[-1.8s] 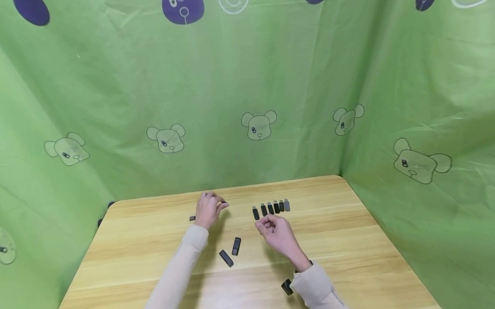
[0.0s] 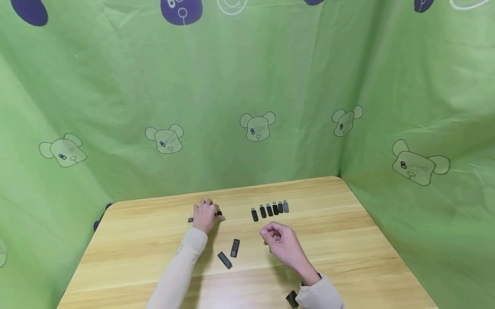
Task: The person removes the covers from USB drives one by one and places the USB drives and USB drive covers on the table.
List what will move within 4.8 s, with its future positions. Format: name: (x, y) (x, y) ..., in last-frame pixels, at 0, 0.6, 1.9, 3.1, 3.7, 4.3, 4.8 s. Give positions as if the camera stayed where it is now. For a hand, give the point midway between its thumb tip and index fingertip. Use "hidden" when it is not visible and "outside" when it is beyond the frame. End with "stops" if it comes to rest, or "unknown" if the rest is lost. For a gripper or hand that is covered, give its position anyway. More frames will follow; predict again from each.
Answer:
black USB drive: (235, 247) (235, 247) (235, 247) (236, 246) (236, 220) (235, 215) (234, 220)
small black USB cap: hidden hidden hidden (230, 248) (229, 219) (228, 213) (226, 218)
left hand: (234, 213) (216, 211) (209, 233) (210, 234) (218, 224) (233, 214) (240, 216)
right hand: (272, 232) (268, 230) (249, 236) (252, 243) (252, 220) (251, 216) (249, 220)

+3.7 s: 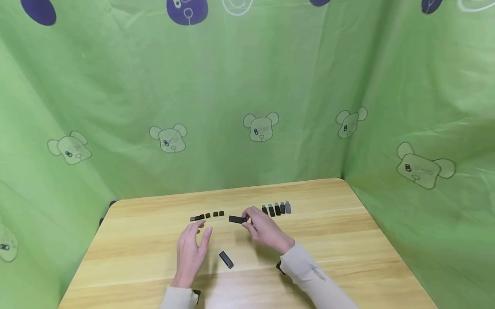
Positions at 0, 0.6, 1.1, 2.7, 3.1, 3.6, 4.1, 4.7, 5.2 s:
black USB drive: (238, 220) (237, 215) (236, 220) (277, 209) (273, 201) (267, 196) (253, 198) (249, 209) (249, 214)
small black USB cap: (231, 219) (230, 213) (228, 218) (155, 213) (173, 217) (184, 217) (192, 221) (196, 221) (198, 222)
left hand: (220, 224) (235, 214) (242, 216) (174, 213) (189, 217) (200, 218) (208, 220) (212, 219) (214, 221)
right hand: (254, 220) (253, 216) (251, 221) (287, 213) (285, 205) (278, 199) (267, 203) (261, 214) (262, 222)

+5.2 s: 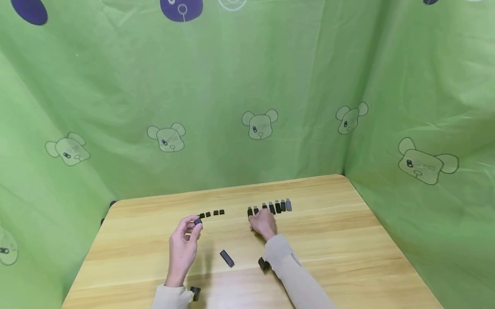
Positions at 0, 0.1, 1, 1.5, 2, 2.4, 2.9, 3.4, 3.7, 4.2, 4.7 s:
small black USB cap: (198, 221) (198, 222) (206, 219) (215, 210) (223, 207) (228, 209) stops
left hand: (213, 220) (214, 220) (221, 218) (230, 209) (239, 206) (242, 208) (242, 211) (242, 209) (238, 203) (217, 217) (203, 231)
right hand: (262, 220) (263, 221) (264, 215) (265, 210) (268, 216) (275, 221) (279, 225) (281, 224) (282, 223) (274, 225) (263, 227)

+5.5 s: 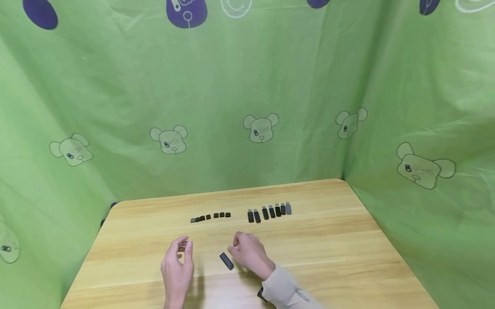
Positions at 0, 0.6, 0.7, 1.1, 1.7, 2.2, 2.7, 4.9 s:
black USB drive: (227, 262) (227, 261) (227, 261) (228, 258) (231, 229) (234, 220) (233, 226) (232, 244)
small black USB cap: hidden (223, 256) (222, 256) (223, 254) (227, 224) (230, 213) (225, 219) hidden
left hand: (202, 238) (200, 240) (200, 240) (201, 240) (208, 234) (224, 225) (240, 220) unknown
right hand: (243, 247) (241, 263) (242, 263) (243, 263) (243, 234) (246, 224) (244, 228) (249, 251)

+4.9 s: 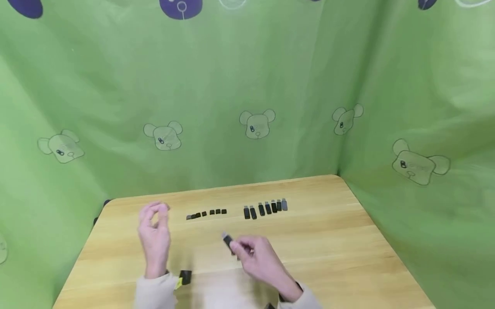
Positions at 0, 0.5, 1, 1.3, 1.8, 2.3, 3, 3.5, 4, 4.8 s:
black USB drive: (229, 242) (241, 205) (239, 206) (239, 212) stops
small black USB cap: hidden (187, 215) (187, 221) (190, 222) (191, 224) (190, 226) (193, 228) (198, 230) (208, 221) (230, 208)
right hand: (246, 248) (256, 212) (253, 215) (251, 222) (251, 226) (253, 225) (252, 220) (252, 216) (262, 209) (277, 223)

